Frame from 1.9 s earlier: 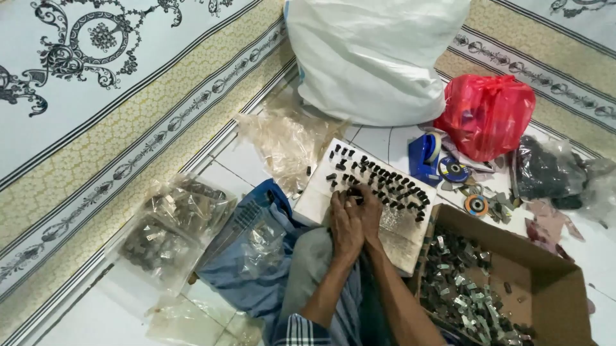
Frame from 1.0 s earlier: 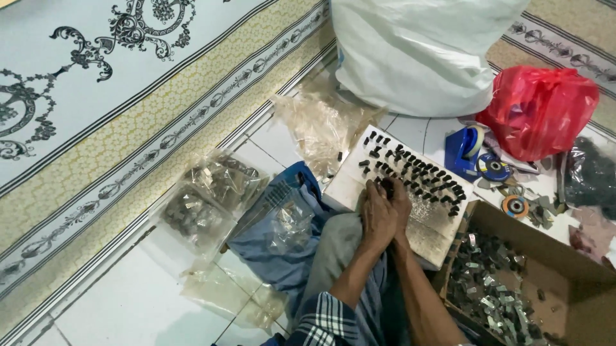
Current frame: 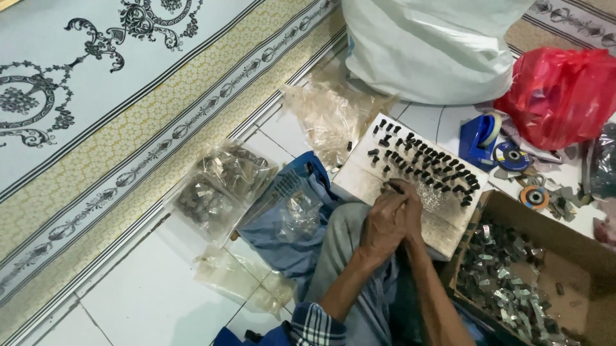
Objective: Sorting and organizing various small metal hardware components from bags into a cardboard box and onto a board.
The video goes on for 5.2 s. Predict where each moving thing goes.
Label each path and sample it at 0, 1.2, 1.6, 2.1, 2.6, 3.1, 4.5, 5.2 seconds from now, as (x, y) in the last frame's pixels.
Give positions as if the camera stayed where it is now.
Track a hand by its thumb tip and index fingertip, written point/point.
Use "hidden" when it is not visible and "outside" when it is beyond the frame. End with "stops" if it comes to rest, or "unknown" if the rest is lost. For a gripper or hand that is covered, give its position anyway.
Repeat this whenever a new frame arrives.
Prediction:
crumpled clear plastic bag: (299, 215) (359, 211) (423, 217) (396, 229) (385, 216) (340, 206) (295, 194) (295, 194)
small clear plastic bag: hidden hidden hidden hidden hidden hidden (293, 119) (316, 168)
handful of small black parts: (393, 187) hidden hidden hidden hidden hidden (290, 127) hidden
left hand: (404, 202)/(409, 193) (336, 227)/(312, 193) (366, 216)/(366, 212) (347, 208)/(358, 214) (351, 223)/(346, 209) (340, 204)/(323, 192) (296, 126)/(297, 125) (290, 202)/(276, 191)
right hand: (392, 198)/(390, 182) (374, 210)/(369, 208) (440, 211)/(431, 216) (430, 220)/(434, 223) (405, 218)/(403, 222) (348, 228)/(349, 212) (314, 180)/(310, 172) (314, 177)/(306, 166)

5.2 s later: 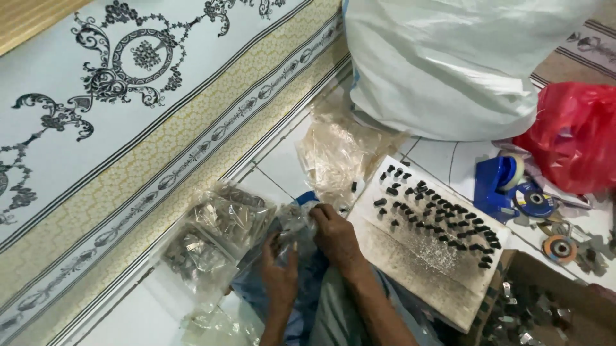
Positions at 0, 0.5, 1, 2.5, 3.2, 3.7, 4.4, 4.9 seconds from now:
small clear plastic bag: (323, 209) (354, 288) outside outside outside outside outside outside
left hand: (294, 248)/(278, 233) (332, 301)/(326, 265) outside outside outside outside outside outside
right hand: (320, 221)/(312, 211) (353, 327)/(340, 293) outside outside outside outside outside outside

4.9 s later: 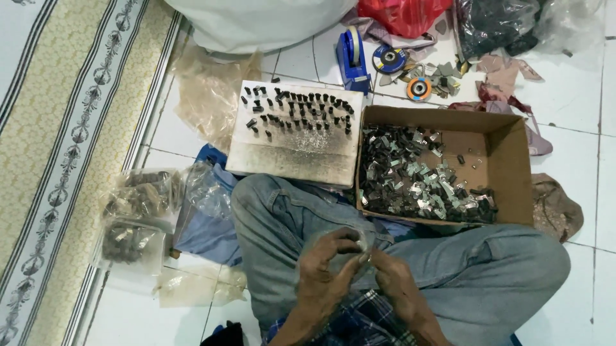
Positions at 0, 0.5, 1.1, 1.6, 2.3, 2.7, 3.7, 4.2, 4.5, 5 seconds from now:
small clear plastic bag: (358, 252) (344, 254) (352, 245) (320, 234) (310, 241) (306, 248) (325, 231) (320, 178) (302, 151) (301, 151)
left hand: (362, 260)/(359, 248) (357, 260)/(362, 245) (349, 244)/(350, 228) (308, 234)/(300, 215) (294, 239)/(290, 233) (293, 247)/(290, 241) (313, 225)/(311, 213) (305, 153)/(313, 154) (271, 127)/(278, 127) (274, 138)/(274, 133)
right hand: (380, 270)/(355, 251) (374, 255)/(367, 246) (371, 247)/(365, 232) (343, 253)/(334, 229) (351, 133)/(355, 116) (351, 125)/(353, 113) (340, 236)/(335, 232) (320, 158)/(318, 158) (312, 135)/(306, 135) (312, 136)/(306, 138)

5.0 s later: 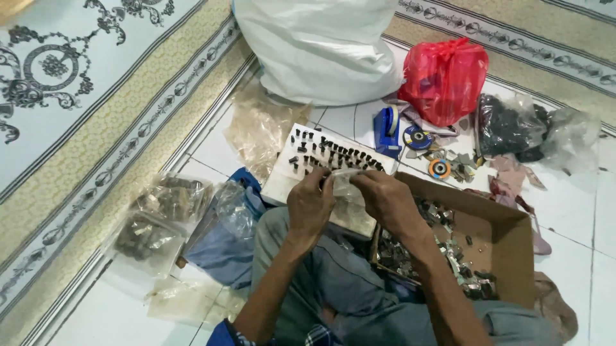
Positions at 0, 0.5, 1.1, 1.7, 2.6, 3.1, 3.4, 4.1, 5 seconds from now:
small clear plastic bag: (346, 192) (343, 198) (342, 201) (355, 208) (345, 206) (343, 205) (346, 205) (351, 210) (344, 209)
left hand: (329, 176)/(329, 172) (324, 188)/(322, 187) (323, 198)/(318, 188) (345, 187)/(347, 184) (327, 198)/(325, 194) (330, 196)/(332, 196) (332, 198)/(331, 196) (345, 192)/(345, 188) (331, 199)/(330, 195)
right hand: (358, 183)/(351, 183) (417, 197)/(418, 192) (388, 177)/(389, 172) (359, 211)/(361, 204) (375, 183)/(377, 172) (377, 194)/(376, 179) (381, 193)/(380, 182) (358, 218)/(353, 206) (370, 182)/(370, 179)

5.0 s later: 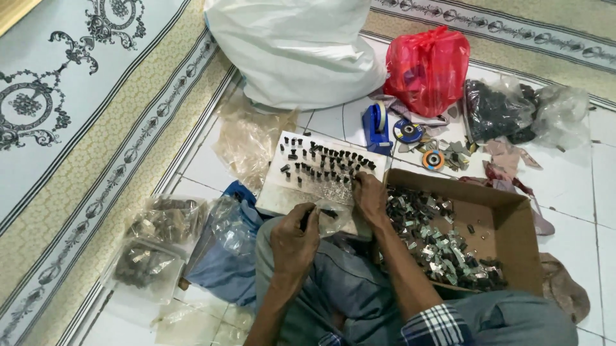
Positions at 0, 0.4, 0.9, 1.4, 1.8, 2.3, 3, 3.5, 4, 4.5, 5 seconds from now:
small clear plastic bag: (330, 217) (338, 213) (326, 220) (321, 221) (325, 219) (329, 222) (332, 220) (337, 225) (345, 225) (326, 223) (324, 220)
left hand: (315, 209)/(314, 205) (325, 203)/(325, 199) (308, 210)/(311, 207) (304, 212)/(306, 209) (313, 212)/(316, 208) (312, 221)/(312, 209) (320, 220)/(320, 213) (331, 225)/(329, 219) (330, 231)/(328, 220) (314, 230)/(310, 220) (314, 226)/(311, 214)
right hand: (356, 182)/(356, 179) (359, 202)/(360, 193) (364, 195)/(368, 188) (344, 185)/(342, 179) (355, 192)/(356, 186) (358, 218)/(357, 207) (350, 178)/(349, 168) (359, 243)/(360, 228) (367, 225)/(369, 217) (331, 171)/(327, 168) (350, 183)/(352, 170)

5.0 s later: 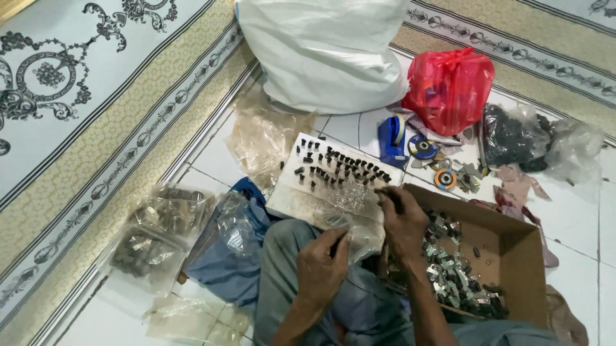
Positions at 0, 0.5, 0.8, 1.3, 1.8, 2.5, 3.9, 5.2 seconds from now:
small clear plastic bag: (358, 235) (367, 239) (369, 242) (357, 240) (364, 243) (363, 233) (365, 236) (359, 238)
left hand: (347, 240)/(345, 227) (364, 249)/(362, 241) (356, 252)/(356, 239) (348, 247)/(347, 238) (357, 249)/(354, 237) (361, 249)/(358, 238) (367, 251)/(364, 240) (359, 250)/(356, 240)
right hand: (382, 199)/(385, 186) (373, 262)/(374, 247) (385, 228)/(388, 217) (368, 194)/(369, 180) (399, 252)/(421, 230) (376, 271)/(373, 249) (378, 271)/(375, 252) (397, 252)/(410, 236)

